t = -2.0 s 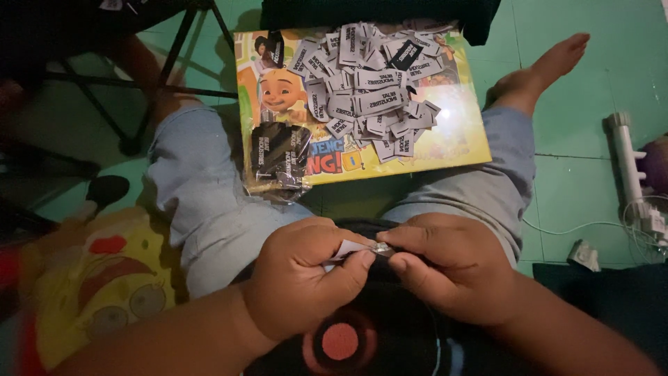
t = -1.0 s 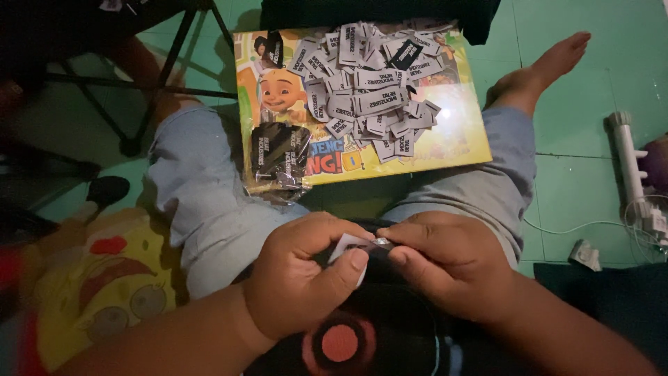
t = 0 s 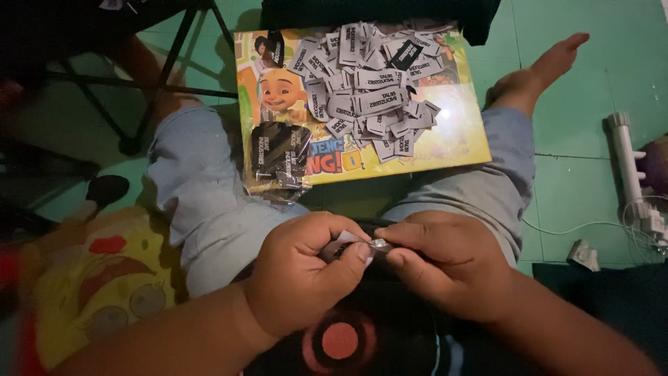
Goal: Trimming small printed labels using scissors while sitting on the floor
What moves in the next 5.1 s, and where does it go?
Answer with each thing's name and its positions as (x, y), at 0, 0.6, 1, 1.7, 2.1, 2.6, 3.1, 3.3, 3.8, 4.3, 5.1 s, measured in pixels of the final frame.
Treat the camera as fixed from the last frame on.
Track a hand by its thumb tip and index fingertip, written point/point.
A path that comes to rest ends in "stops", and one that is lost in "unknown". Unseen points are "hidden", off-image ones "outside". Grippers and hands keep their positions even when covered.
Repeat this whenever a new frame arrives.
white printed label: (351, 242) (354, 243) (357, 246) (358, 244) (362, 245) (364, 247) (362, 242) (366, 242) (365, 243) (367, 243) (371, 246)

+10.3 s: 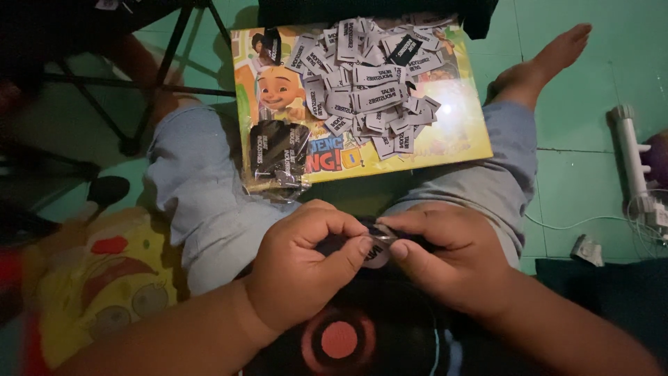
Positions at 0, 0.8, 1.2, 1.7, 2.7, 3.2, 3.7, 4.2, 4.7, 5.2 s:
small thread snips: (384, 234) (391, 243) (416, 176) (440, 114) (494, 179) (494, 177) (492, 179) stops
white printed label: (375, 254) (366, 267) (335, 163) (422, 107) hidden hidden hidden hidden hidden hidden
white printed label: hidden hidden hidden hidden hidden hidden (248, 174) (219, 195) (284, 234) (276, 253)
left hand: (366, 240)/(364, 237) (361, 236)/(354, 249) (322, 176)/(337, 180) (287, 207)/(283, 195) (281, 186)/(277, 172) (284, 177)/(278, 176) (222, 161)/(238, 170) (176, 125)/(221, 156) (307, 249)/(320, 200) (309, 248)/(332, 249)
right hand: (395, 248)/(380, 225) (379, 284)/(379, 240) (341, 146)/(343, 152) (424, 114)/(427, 130) (510, 174)/(487, 181) (508, 172)/(484, 180) (505, 171)/(483, 179) (498, 172)/(480, 182) (494, 174)/(484, 187) (496, 173)/(485, 188)

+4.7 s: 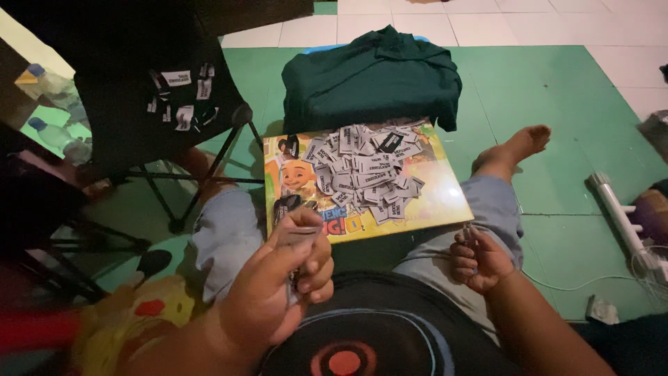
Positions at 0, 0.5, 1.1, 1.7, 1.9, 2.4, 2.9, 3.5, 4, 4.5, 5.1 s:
small thread snips: (469, 236) (468, 236) (469, 242) (452, 234) (438, 241) (376, 273) (363, 285) (362, 287) (361, 286) (400, 262) (387, 273)
white printed label: (299, 240) (295, 260) (314, 274) (324, 279) (336, 281) (353, 294) (360, 291) (360, 292) (358, 291) (362, 295) (348, 297)
left hand: (311, 247)/(319, 222) (313, 254)/(329, 259) (312, 264)/(328, 276) (323, 272)/(326, 276) (332, 278)/(336, 276) (348, 288)/(350, 288) (354, 288)/(357, 286) (353, 289)/(354, 288) (353, 291)/(356, 287) (349, 287)/(353, 288) (340, 272)/(345, 273)
right hand: (470, 229)/(462, 239) (471, 228)/(464, 240) (472, 229)/(460, 240) (451, 219)/(432, 226) (434, 241)/(411, 232) (385, 296)/(369, 266) (373, 305)/(358, 279) (372, 305)/(357, 279) (371, 306)/(357, 282) (408, 278)/(402, 261) (374, 293)/(381, 293)

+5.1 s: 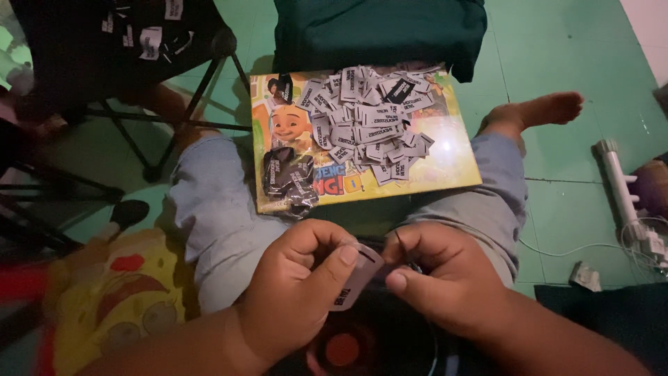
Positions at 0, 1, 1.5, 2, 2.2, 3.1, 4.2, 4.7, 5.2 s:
small thread snips: (405, 254) (386, 251) (397, 215) (423, 154) (430, 137) (478, 203) (482, 205) stops
white printed label: (355, 278) (347, 251) (350, 224) (367, 117) stops
left hand: (349, 250)/(353, 249) (320, 225)/(316, 218) (313, 210)/(315, 213) (299, 225)/(291, 207) (290, 217)/(289, 196) (298, 204)/(299, 184) (294, 203)/(298, 196) (297, 204)/(297, 201) (301, 206)/(302, 202)
right hand: (390, 278)/(395, 275) (365, 277)/(365, 252) (377, 234)/(381, 221) (386, 132)/(387, 138) (419, 154)/(421, 161) (485, 194)/(469, 197) (492, 193)/(471, 197) stops

